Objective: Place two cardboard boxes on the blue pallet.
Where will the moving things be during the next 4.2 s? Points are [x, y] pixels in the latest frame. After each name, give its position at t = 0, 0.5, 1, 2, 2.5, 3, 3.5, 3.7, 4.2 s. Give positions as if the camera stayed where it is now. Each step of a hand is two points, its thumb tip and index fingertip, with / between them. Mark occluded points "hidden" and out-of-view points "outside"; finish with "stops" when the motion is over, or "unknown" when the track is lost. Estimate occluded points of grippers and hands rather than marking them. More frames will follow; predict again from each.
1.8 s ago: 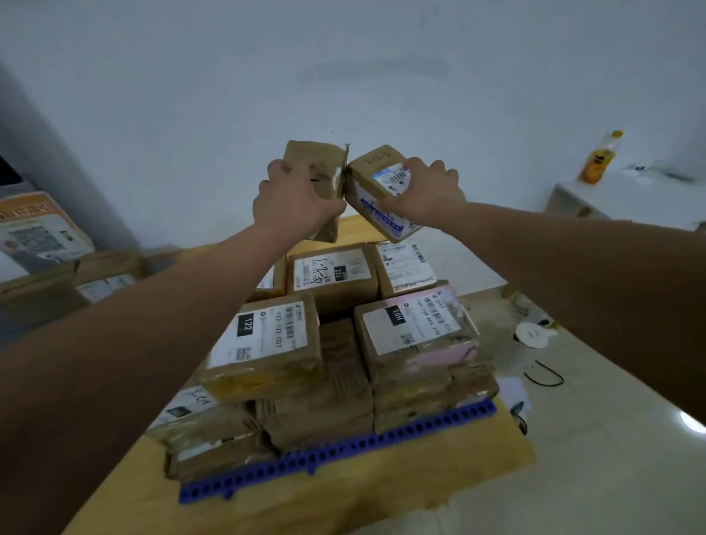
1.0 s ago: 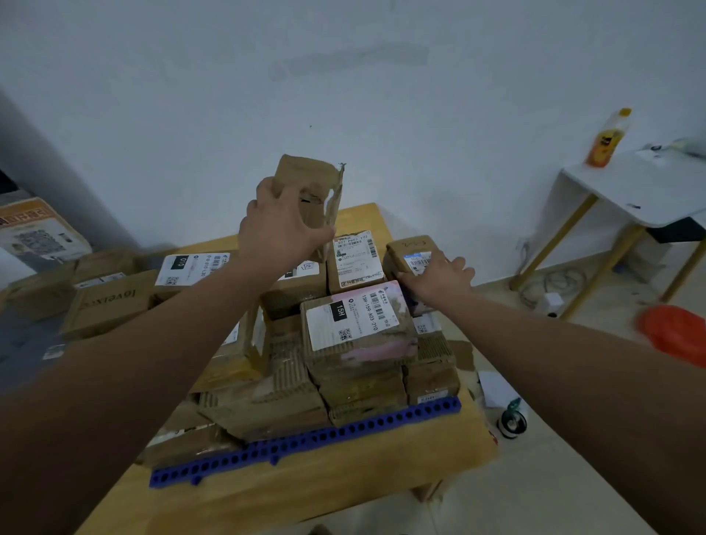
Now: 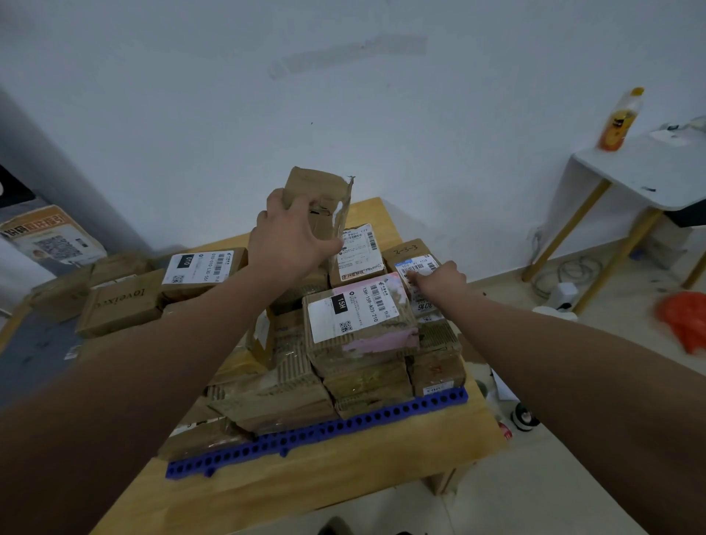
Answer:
torn plain cardboard box: [318, 207] [316, 209] [319, 208] [443, 211] [482, 317] [449, 324] stops
small box with blue-white label: [415, 271] [411, 266] [415, 264] [409, 256] stops
left hand: [341, 237]/[314, 195] [340, 240]/[310, 196] [343, 240]/[313, 196] [487, 234]/[439, 202] [440, 277]/[441, 263] [422, 311]/[420, 301] stops
right hand: [408, 271]/[443, 272] [416, 265]/[442, 274] [428, 262]/[431, 274] [467, 180]/[450, 203] [482, 280]/[482, 297] [451, 284]/[448, 304] [442, 281]/[436, 298] stops

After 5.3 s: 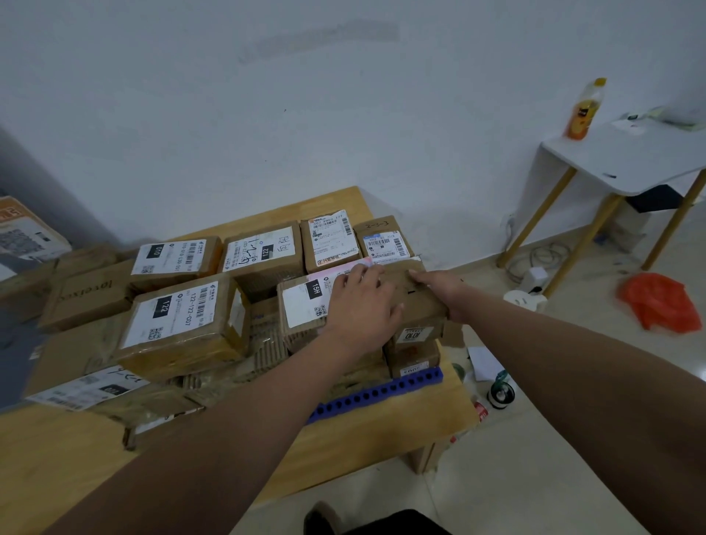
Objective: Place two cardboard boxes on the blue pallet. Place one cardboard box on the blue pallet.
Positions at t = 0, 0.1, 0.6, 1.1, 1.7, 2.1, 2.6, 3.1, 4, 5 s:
box with red-printed tape: [86, 260] [86, 260] [86, 260] [86, 260] [86, 260] [86, 260] [86, 260] [86, 260] [94, 265] [163, 143]
left hand: [400, 299]/[390, 281] [401, 299]/[390, 281] [406, 290]/[393, 269] [372, 272]/[362, 251] [353, 281]/[344, 260] [240, 238]/[240, 215] outside outside [60, 268]/[53, 267] [111, 150]/[97, 121]
right hand: [404, 272]/[405, 285] [403, 271]/[406, 285] [419, 255]/[424, 266] [396, 243]/[409, 229] [392, 258]/[409, 240] [256, 231]/[258, 202] [10, 275]/outside [22, 300]/[32, 295] [85, 250]/[90, 255] [148, 104]/[171, 105]

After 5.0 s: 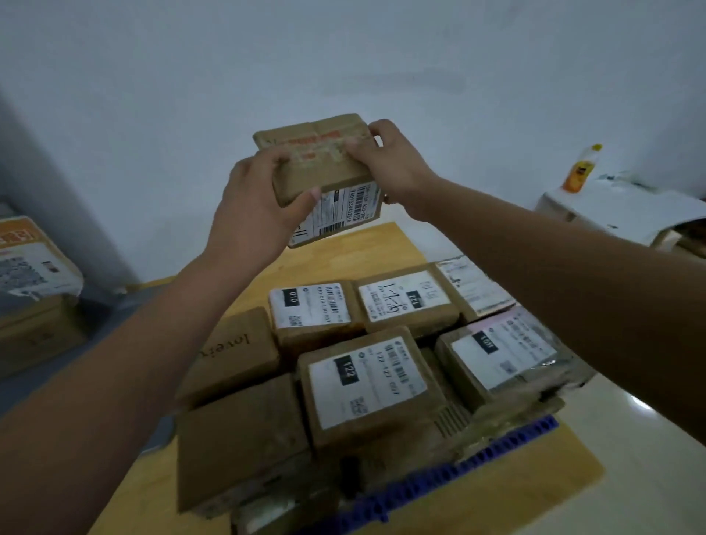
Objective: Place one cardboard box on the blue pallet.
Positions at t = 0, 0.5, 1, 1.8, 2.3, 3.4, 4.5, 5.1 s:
box with red-printed tape: [320, 176] [533, 214] [561, 237] [550, 237] [549, 236] [546, 261] [548, 263] [555, 266]
left hand: [316, 185]/[288, 149] [542, 217]/[515, 192] [558, 232]/[536, 213] [553, 252]/[500, 214] [547, 262]/[526, 217] [543, 281]/[504, 241] [546, 280]/[501, 242] [517, 259]/[483, 237]
right hand: [350, 136]/[357, 138] [569, 182]/[557, 177] [583, 209]/[572, 217] [562, 204]/[554, 207] [551, 188]/[554, 197] [525, 227]/[523, 234] [524, 227]/[523, 222] [525, 228]/[522, 209]

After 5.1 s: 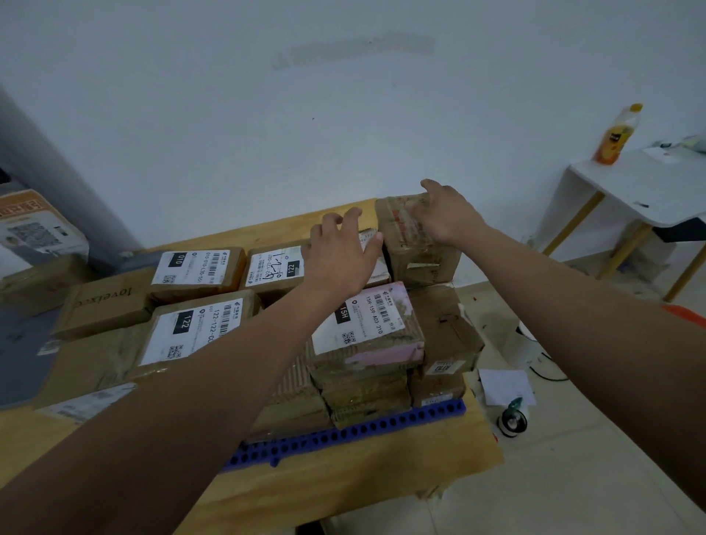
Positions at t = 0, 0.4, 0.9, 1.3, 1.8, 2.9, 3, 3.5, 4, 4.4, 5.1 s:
box with pink patch and 158 label: [363, 329] [363, 329] [363, 329] [363, 329] [361, 329] [359, 324] [360, 322] [335, 325] [333, 327] [330, 327] [273, 326]
left hand: [377, 232]/[356, 208] [301, 251]/[293, 217] [266, 333]/[267, 310] [300, 367]/[309, 339] [328, 373]/[317, 329] [336, 361]/[333, 328] [338, 359]/[334, 322] [315, 361]/[311, 325] [317, 372]/[309, 332] [317, 373]/[310, 331] [129, 323]/[130, 292]
right hand: [409, 200]/[423, 181] [358, 213]/[373, 185] [279, 366]/[277, 308] [321, 374]/[311, 305] [361, 367]/[370, 301] [366, 348]/[379, 297] [372, 346]/[382, 296] [353, 354]/[362, 304] [354, 358]/[359, 313] [347, 357]/[358, 314] [153, 335]/[154, 282]

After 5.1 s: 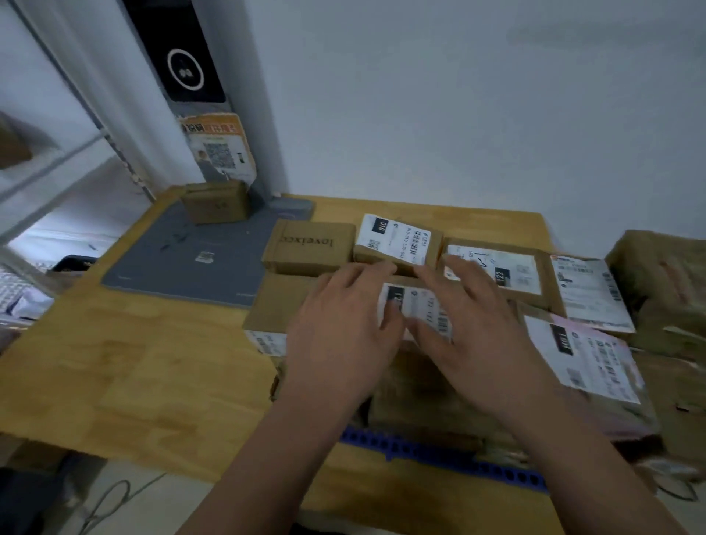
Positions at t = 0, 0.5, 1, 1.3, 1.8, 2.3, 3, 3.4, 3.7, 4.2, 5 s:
flat box with white shipping label: [215, 202] [215, 202] [215, 202] [216, 198] [218, 214] [222, 217] [291, 129] [354, 99] [435, 117] [568, 203] outside
left hand: [395, 295]/[394, 259] [147, 202]/[147, 181] [177, 212]/[181, 194] [205, 211]/[207, 188] [206, 222]/[198, 198] [203, 224]/[198, 207] [269, 156]/[251, 94] [347, 130]/[293, 86] [434, 174]/[386, 106] [606, 243]/[549, 214] outside
right hand: [408, 315]/[415, 256] [149, 195]/[165, 165] [194, 214]/[202, 193] [218, 212]/[218, 188] [214, 208]/[231, 188] [217, 203]/[238, 204] [285, 102]/[319, 85] [356, 89]/[408, 81] [444, 110]/[475, 113] [616, 213]/[629, 215] outside

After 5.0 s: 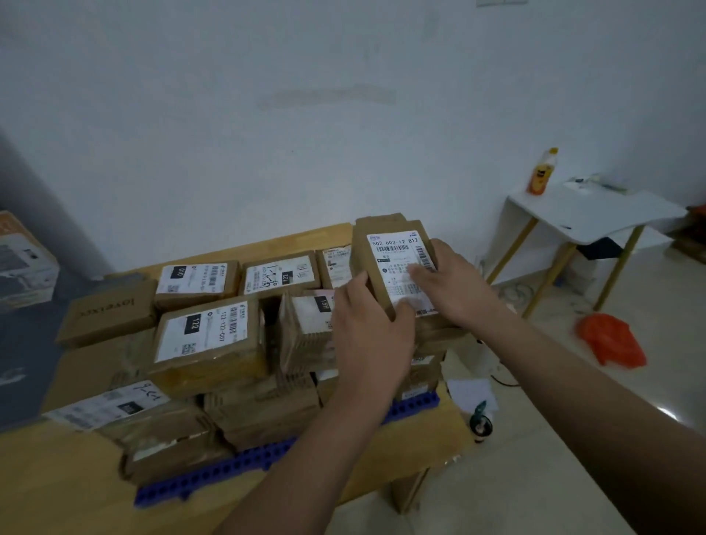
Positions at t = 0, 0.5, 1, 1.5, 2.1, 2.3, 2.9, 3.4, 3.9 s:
flat box with white shipping label: [400, 274] [450, 306] [430, 301] [423, 302] stops
left hand: [403, 296]/[368, 268] [452, 325]/[425, 304] [435, 319]/[409, 299] [422, 320]/[401, 296] [418, 319]/[400, 296] [417, 319]/[398, 297] [423, 320]/[394, 289] [421, 320]/[393, 292] [420, 318]/[399, 285]
right hand: [411, 261]/[416, 253] [452, 294]/[452, 288] [432, 289]/[433, 283] [424, 290]/[424, 282] [425, 290]/[422, 283] [424, 291]/[422, 286] [424, 295]/[423, 288] [426, 294]/[426, 292] [433, 290]/[428, 287]

